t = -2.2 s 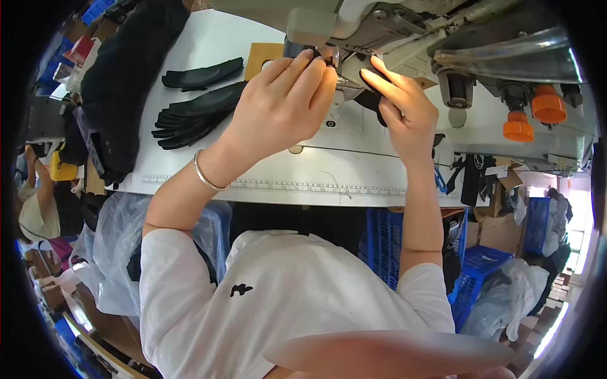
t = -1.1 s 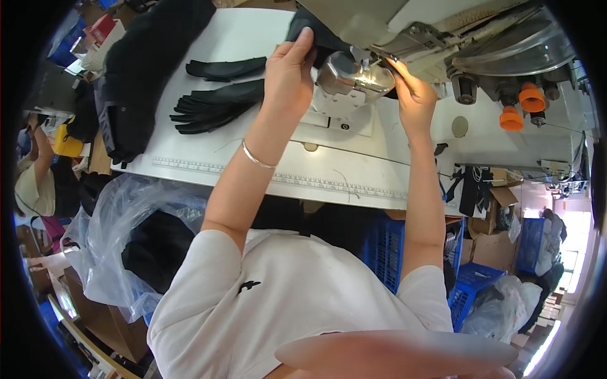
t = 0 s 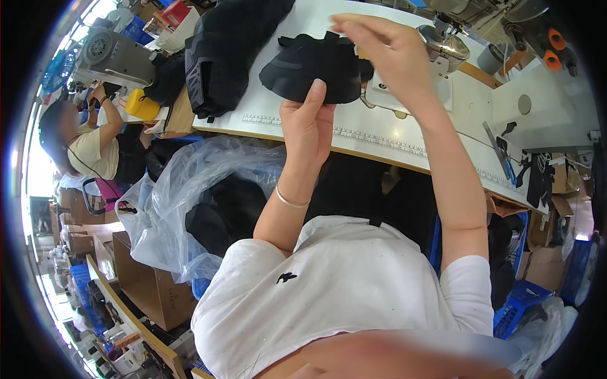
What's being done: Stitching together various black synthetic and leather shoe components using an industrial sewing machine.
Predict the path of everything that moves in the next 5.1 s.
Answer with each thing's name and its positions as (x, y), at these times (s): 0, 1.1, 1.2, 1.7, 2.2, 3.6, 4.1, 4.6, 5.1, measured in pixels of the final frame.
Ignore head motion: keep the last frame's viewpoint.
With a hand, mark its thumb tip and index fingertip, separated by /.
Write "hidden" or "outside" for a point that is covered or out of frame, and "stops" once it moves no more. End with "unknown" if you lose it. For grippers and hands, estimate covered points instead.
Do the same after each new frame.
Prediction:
black shoe upper: (311, 69) (210, 85) (208, 82) (207, 85) hidden hidden hidden hidden hidden
curved black leather strip: (315, 44) (315, 44) (315, 44) (315, 44) (315, 43) (276, 49) (296, 62) (289, 58) (294, 58)
thick stack of black shoe uppers: hidden hidden hidden hidden (494, 288) (491, 280) (486, 288) (516, 297) (507, 240)
left hand: (315, 82)/(313, 64) (233, 109)/(188, 106) (242, 103)/(195, 93) (318, 70)/(317, 57) (301, 47)/(304, 35) (273, 35)/(272, 26) (290, 52)/(289, 42) stops
right hand: (342, 33)/(338, 35) (245, 83)/(245, 81) (257, 86)/(257, 79) (453, 212)/(450, 208) (502, 250)/(508, 238) (477, 299)/(484, 302) (472, 303)/(477, 303) (483, 309)/(490, 306) (490, 246)/(501, 262)

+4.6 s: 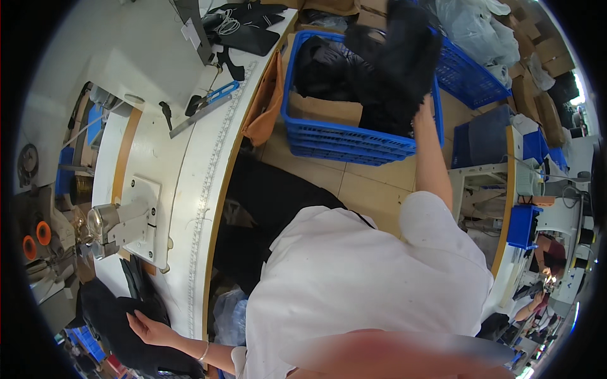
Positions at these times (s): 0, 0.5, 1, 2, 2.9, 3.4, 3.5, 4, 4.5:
curved black leather strip: (140, 309) (140, 305) (137, 289) (185, 248) (186, 248) (189, 248) stops
thick stack of black shoe uppers: (403, 52) (329, 64) (326, 69) stops
thin bundle of black shoe uppers: hidden (382, 77) (391, 83) (425, 49) (339, 54) (330, 50) (332, 53) (333, 56) (335, 61)
left hand: (132, 313)/(125, 311) (134, 311)/(127, 309) (133, 292)/(124, 292) (178, 254)/(171, 251) (178, 253)/(172, 251) (181, 254)/(175, 252) stops
right hand: (410, 94)/(409, 82) (336, 81)/(359, 64) (375, 114)/(379, 99) (432, 66)/(445, 63) (387, 94)/(389, 85) (321, 67)/(319, 58) (315, 68)/(317, 60) (342, 43)/(354, 42) (355, 60)/(362, 42)

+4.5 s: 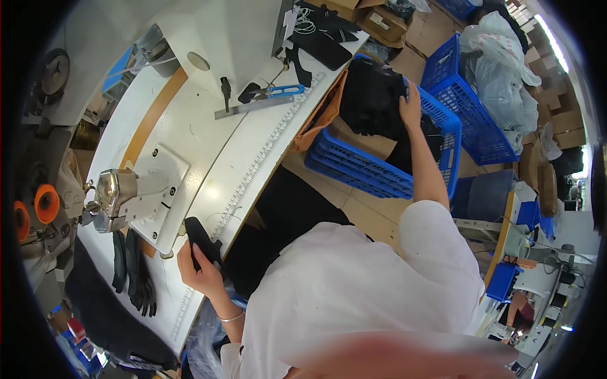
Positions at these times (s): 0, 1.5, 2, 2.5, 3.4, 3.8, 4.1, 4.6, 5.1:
curved black leather strip: (202, 242) (115, 290) stops
black shoe upper: hidden (131, 191) (132, 187) (127, 193) (124, 188) (125, 188) (117, 194) (120, 193) (117, 188)
left hand: (192, 247)/(186, 241) (129, 235)/(115, 226) (130, 230)/(118, 219) (123, 227)/(114, 218) (121, 224)/(110, 213) (122, 226)/(111, 214) (116, 225)/(106, 218) (118, 223)/(109, 220) (119, 221)/(110, 220)
right hand: (396, 95)/(406, 81) (153, 190)/(134, 198) (153, 194)/(136, 199) (151, 193)/(129, 201) (147, 188)/(129, 194) (147, 186)/(131, 195) (145, 208)/(130, 213) (144, 209)/(130, 212) (144, 204)/(131, 210)

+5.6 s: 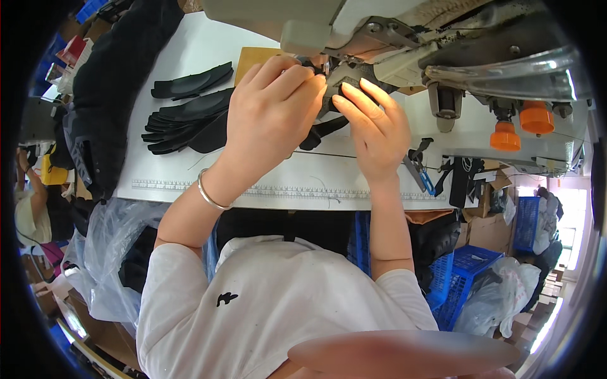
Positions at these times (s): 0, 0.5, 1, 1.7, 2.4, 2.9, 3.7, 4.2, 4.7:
curved black leather strip: (213, 134) (223, 158) hidden hidden hidden hidden hidden hidden hidden
black shoe upper: (343, 87) (335, 97) (335, 103) (315, 120) (319, 118) (324, 114) (325, 110) (322, 103) (326, 86)
left hand: (312, 91)/(316, 82) (320, 96)/(322, 84) (333, 120)/(322, 88) (293, 124)/(315, 113) (297, 124)/(312, 115) (301, 121)/(315, 112) (304, 105)/(319, 94) (289, 107)/(319, 85) (315, 115)/(328, 98)
right hand: (348, 112)/(339, 99) (363, 98)/(344, 86) (366, 96)/(346, 82) (329, 135)/(340, 93) (330, 141)/(341, 101) (331, 137)/(344, 100) (335, 117)/(347, 83) (341, 105)/(348, 73) (334, 111)/(352, 81)

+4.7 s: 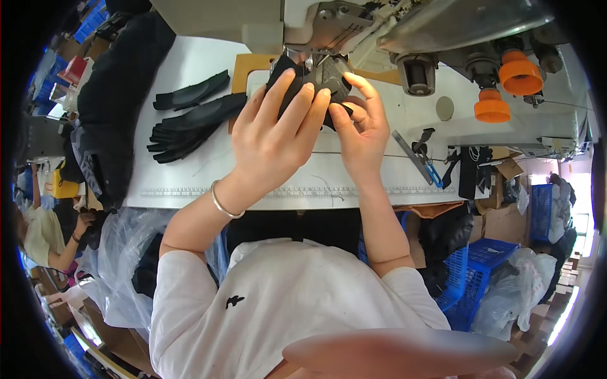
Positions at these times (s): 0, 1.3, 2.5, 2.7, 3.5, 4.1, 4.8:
black shoe upper: (318, 83) (315, 73) (294, 82) (301, 81) (297, 72) (309, 73) (323, 90)
left hand: (309, 113)/(319, 95) (319, 101)/(324, 85) (316, 110)/(321, 93) (312, 94)/(318, 86) (312, 97)/(308, 88) (303, 102)/(303, 87) (290, 96)/(308, 78)
right hand: (329, 108)/(344, 77) (335, 102)/(342, 80) (375, 102)/(369, 81) (357, 73)/(363, 51) (362, 63)/(359, 58) (368, 84)/(353, 64) (372, 100)/(339, 75)

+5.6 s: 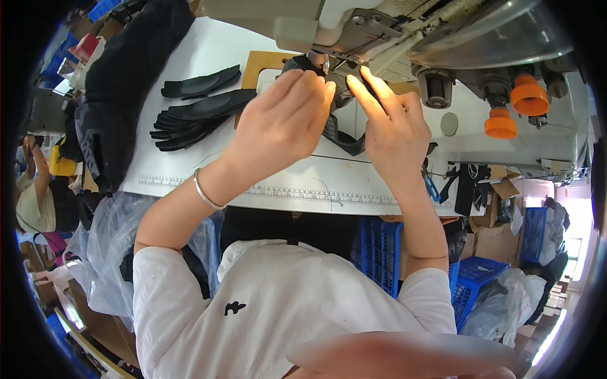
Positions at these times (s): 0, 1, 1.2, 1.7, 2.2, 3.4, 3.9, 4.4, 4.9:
black shoe upper: (337, 104) (328, 102) (322, 101) (305, 103) (307, 105) (330, 100) (330, 91) stops
left hand: (307, 113)/(327, 90) (301, 92)/(313, 82) (298, 91)/(312, 79) (290, 79)/(308, 70) (284, 79)/(312, 67) (302, 97)/(312, 89) (307, 105)/(317, 94) stops
right hand: (380, 117)/(352, 85) (369, 134)/(348, 90) (364, 137)/(345, 91) (355, 123)/(347, 89) (361, 124)/(343, 82) (367, 90)/(370, 83) (365, 79)/(370, 74) (365, 78)/(373, 73) (350, 75)/(364, 65)

